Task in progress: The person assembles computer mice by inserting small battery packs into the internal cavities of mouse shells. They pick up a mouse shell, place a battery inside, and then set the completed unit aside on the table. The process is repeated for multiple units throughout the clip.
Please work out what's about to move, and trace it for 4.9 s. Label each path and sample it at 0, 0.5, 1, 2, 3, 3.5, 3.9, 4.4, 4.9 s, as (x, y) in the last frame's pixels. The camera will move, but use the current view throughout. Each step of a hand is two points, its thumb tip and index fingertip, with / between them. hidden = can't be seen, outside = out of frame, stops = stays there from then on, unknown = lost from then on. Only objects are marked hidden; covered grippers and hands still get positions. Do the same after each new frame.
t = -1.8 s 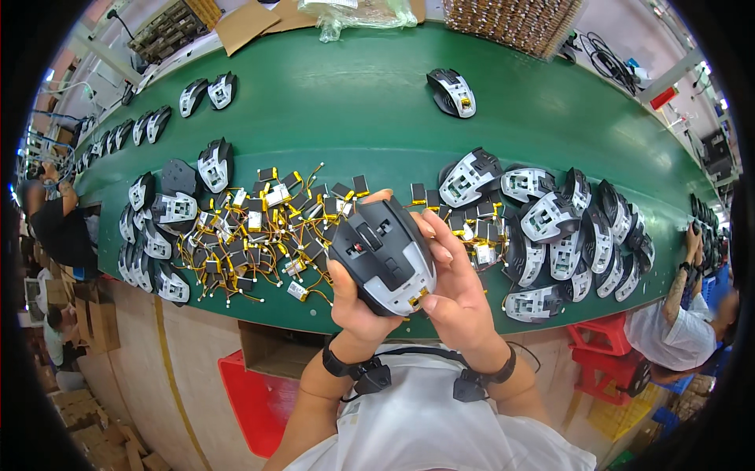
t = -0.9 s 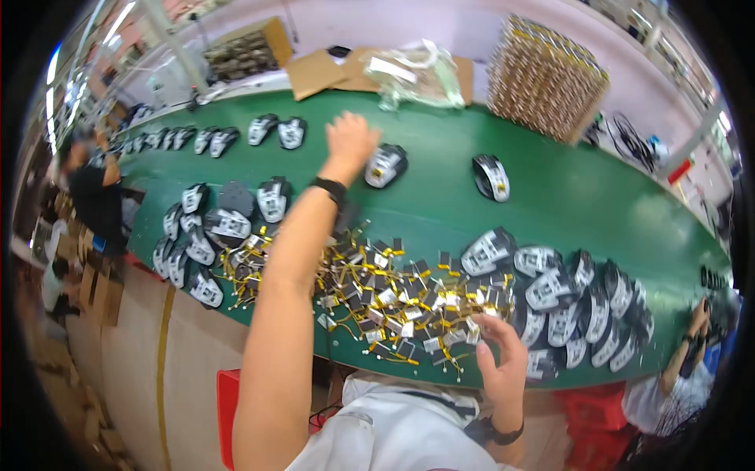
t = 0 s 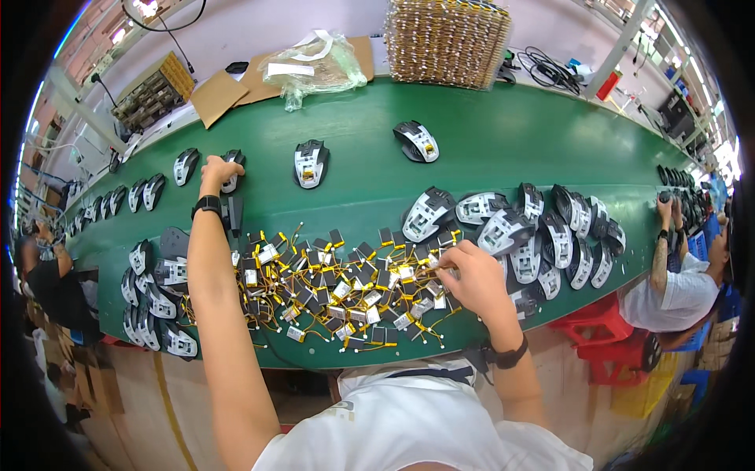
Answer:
black and silver mouse shell: (232, 170) (252, 172) (302, 202) (354, 273) (365, 285) (376, 291) (378, 288) (378, 282) (364, 285)
small battery pack with wires: (429, 272) (432, 270) (434, 268) (400, 318) hidden hidden hidden hidden hidden
left hand: (240, 172)/(212, 161) (263, 170)/(245, 162) (294, 212)/(291, 182) (354, 297)/(346, 248) (336, 289)/(352, 243) (368, 297)/(374, 257) (349, 282)/(376, 259) (350, 288)/(373, 256) (335, 301)/(365, 255)
right hand: (443, 273)/(447, 266) (441, 269)/(437, 257) (441, 262)/(431, 250) (414, 309)/(411, 307) (417, 336)/(413, 328) (425, 328)/(410, 318) (428, 333)/(405, 314) (420, 328)/(409, 316) (403, 322)/(387, 323)

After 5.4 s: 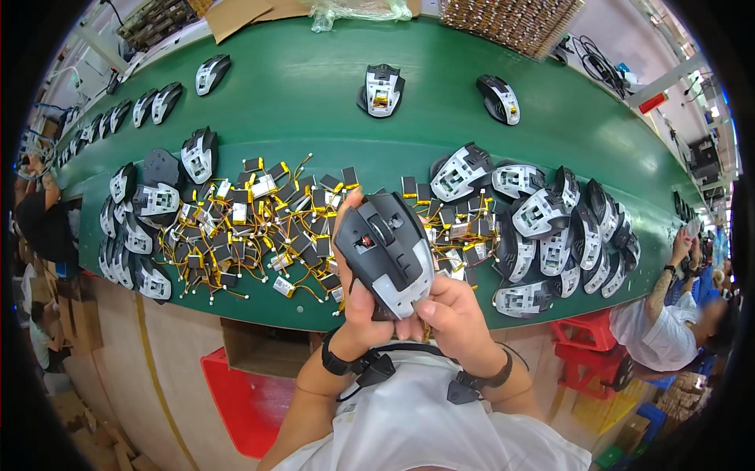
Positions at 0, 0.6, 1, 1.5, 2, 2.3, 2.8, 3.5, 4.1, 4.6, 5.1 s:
black and silver mouse shell: (385, 253) (363, 232) (376, 226) (376, 228) (383, 231) (372, 230) (369, 224) (365, 225) (358, 50) (374, 86) (374, 86)
black and silver mouse shell: (212, 74) (212, 74) (212, 74) (212, 74) (212, 74) (212, 74) (212, 74) (212, 74) (212, 74) (241, 54) (179, 51)
small battery pack with wires: hidden (456, 275) (401, 282) (400, 264) (405, 260) (395, 262) (387, 246) (376, 257) (359, 54) (375, 95) (375, 95)
small battery pack with wires: hidden hidden hidden hidden hidden hidden hidden hidden hidden (466, 224) (449, 266)
left hand: (355, 272)/(369, 208) (317, 244)/(332, 177) (327, 234)/(368, 184) (333, 223)/(380, 194) (339, 228)/(384, 197) (326, 228)/(373, 193) (328, 219)/(375, 190) (310, 199)/(356, 165) (357, 71)/(313, 69) (252, 74)/(224, 65) (226, 51)/(195, 62)
right hand: (420, 302)/(396, 299) (448, 282)/(445, 255) (407, 294)/(414, 272) (428, 289)/(414, 265) (412, 265)/(430, 254) (414, 288)/(411, 268) (410, 286)/(396, 254) (462, 279)/(458, 242) (479, 262)/(481, 244) (466, 219)/(469, 217) (462, 241)/(457, 243)

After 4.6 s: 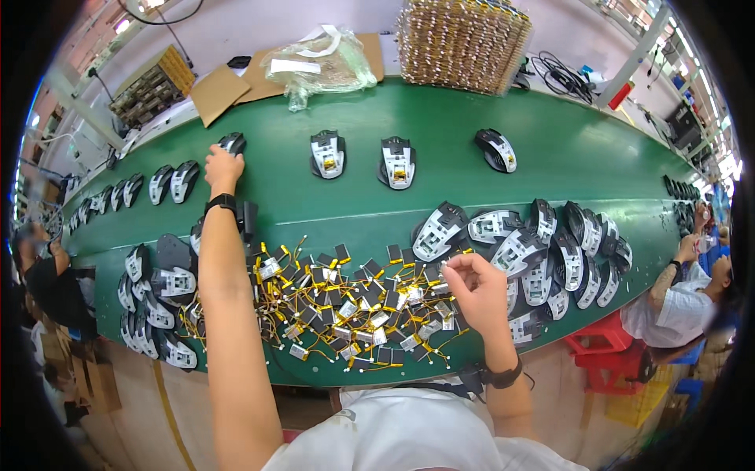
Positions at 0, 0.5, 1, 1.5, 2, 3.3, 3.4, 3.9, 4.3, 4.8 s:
black and silver mouse shell: (230, 148) (187, 161) (333, 360) (358, 324) (353, 325) (367, 324) (372, 326) (370, 326) (365, 323) (359, 320)
small battery pack with wires: (448, 276) (433, 318) (403, 355) (407, 348) hidden hidden hidden hidden hidden hidden
left hand: (242, 157)/(215, 149) (216, 142)/(189, 151) (350, 326)/(352, 277) (366, 336)/(368, 283) (307, 312)/(351, 263) (327, 293)/(376, 269) (340, 299)/(373, 267) (328, 296)/(373, 269) (324, 298)/(369, 267) (315, 303)/(363, 268)
right hand: (447, 272)/(450, 269) (440, 296)/(437, 297) (404, 342)/(406, 339) (409, 334)/(413, 329) (424, 354)/(407, 342) (431, 357)/(419, 344) (424, 355)/(414, 345) (431, 356)/(416, 343) (414, 344)/(410, 337) (419, 356)/(402, 340)

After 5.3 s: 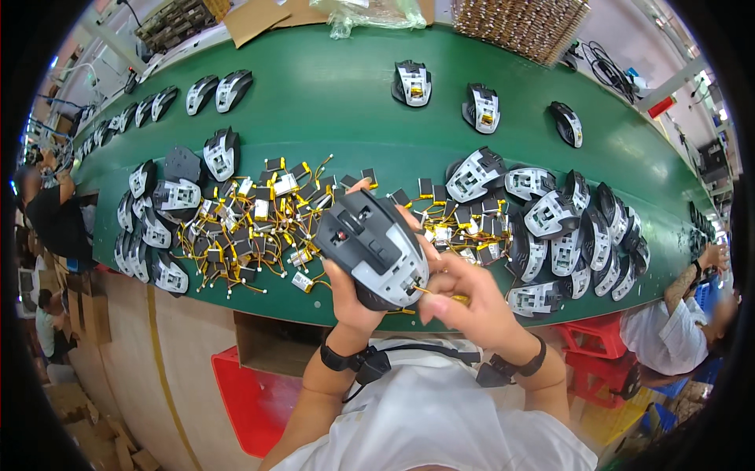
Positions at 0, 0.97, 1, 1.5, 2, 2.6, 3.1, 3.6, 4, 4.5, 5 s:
black and silver mouse shell: (373, 250) (374, 233) (379, 233) (380, 230) (364, 246) (375, 241) (378, 230) (376, 232) (368, 230) (365, 227) (375, 228)
small battery pack with wires: (458, 301) (471, 264) (477, 259) (412, 254) (417, 268) (408, 276) (403, 261) (404, 263) (398, 256) (395, 244) (399, 252)
left hand: (309, 261)/(362, 179) (322, 231)/(369, 181) (326, 226)/(372, 182) (326, 216)/(377, 178) (315, 284)/(330, 184) (315, 239)/(369, 183) (322, 213)/(383, 179) (321, 216)/(383, 181) (316, 221)/(370, 182) (312, 222)/(374, 195) (323, 211)/(384, 188)
right hand: (426, 300)/(422, 282) (452, 274)/(452, 244) (458, 268)/(464, 235) (426, 265)/(422, 247) (427, 262)/(426, 258) (408, 289)/(423, 270) (419, 286)/(421, 265) (422, 285)/(426, 271) (410, 278)/(412, 264) (415, 290)/(405, 259) (425, 292)/(406, 267)

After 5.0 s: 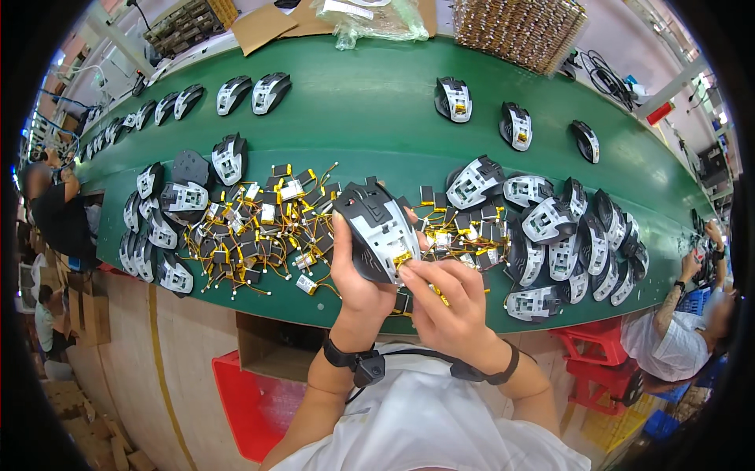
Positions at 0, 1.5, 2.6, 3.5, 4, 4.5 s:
black and silver mouse shell: (377, 232) (397, 234) (376, 90) stops
black and silver mouse shell: (270, 93) (270, 93) (283, 90) (307, 88) (400, 203) (401, 214)
small battery pack with wires: (400, 254) (411, 265) (370, 97) stops
small battery pack with wires: hidden hidden hidden (442, 214) (451, 280) (445, 282)
left hand: (328, 216)/(386, 194) (353, 201)/(405, 194) (292, 80)/(256, 75) (278, 70)/(321, 80) (379, 216)/(393, 191) (354, 204)/(414, 179)
right hand: (425, 294)/(406, 270) (417, 274)/(412, 213) (473, 231)/(481, 225) (449, 214)/(447, 211) (451, 246)/(447, 236) (454, 259)/(458, 253)

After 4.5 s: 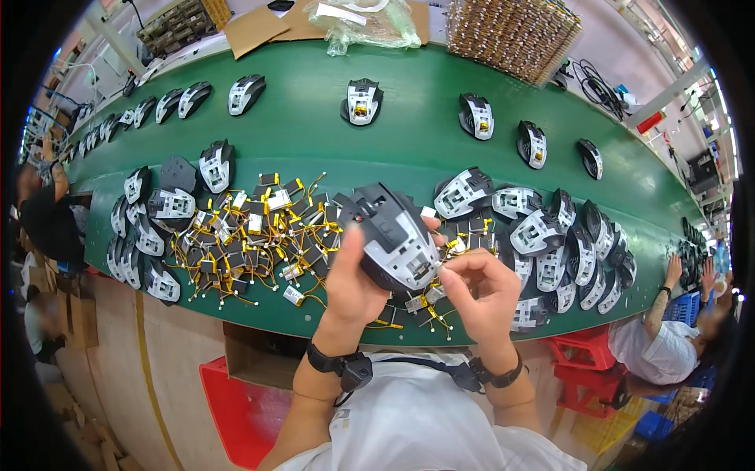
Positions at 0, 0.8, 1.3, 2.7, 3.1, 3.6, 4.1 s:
black and silver mouse shell: (390, 238) (395, 257) (397, 258) (377, 262) (383, 265) (387, 263) (389, 255)
small battery pack with wires: (433, 296) hidden hidden hidden hidden hidden (461, 255)
left hand: (342, 220)/(402, 193) (349, 220)/(406, 208) (358, 219)/(408, 213) (312, 264)/(375, 199) (320, 286)/(376, 206) (329, 286)/(381, 213) (327, 253)/(378, 202)
right hand: (442, 273)/(446, 267) (446, 313)/(442, 301) (445, 300)/(447, 289) (424, 316)/(431, 279) (418, 308)/(400, 308) (413, 305)/(398, 310) (459, 271)/(455, 239)

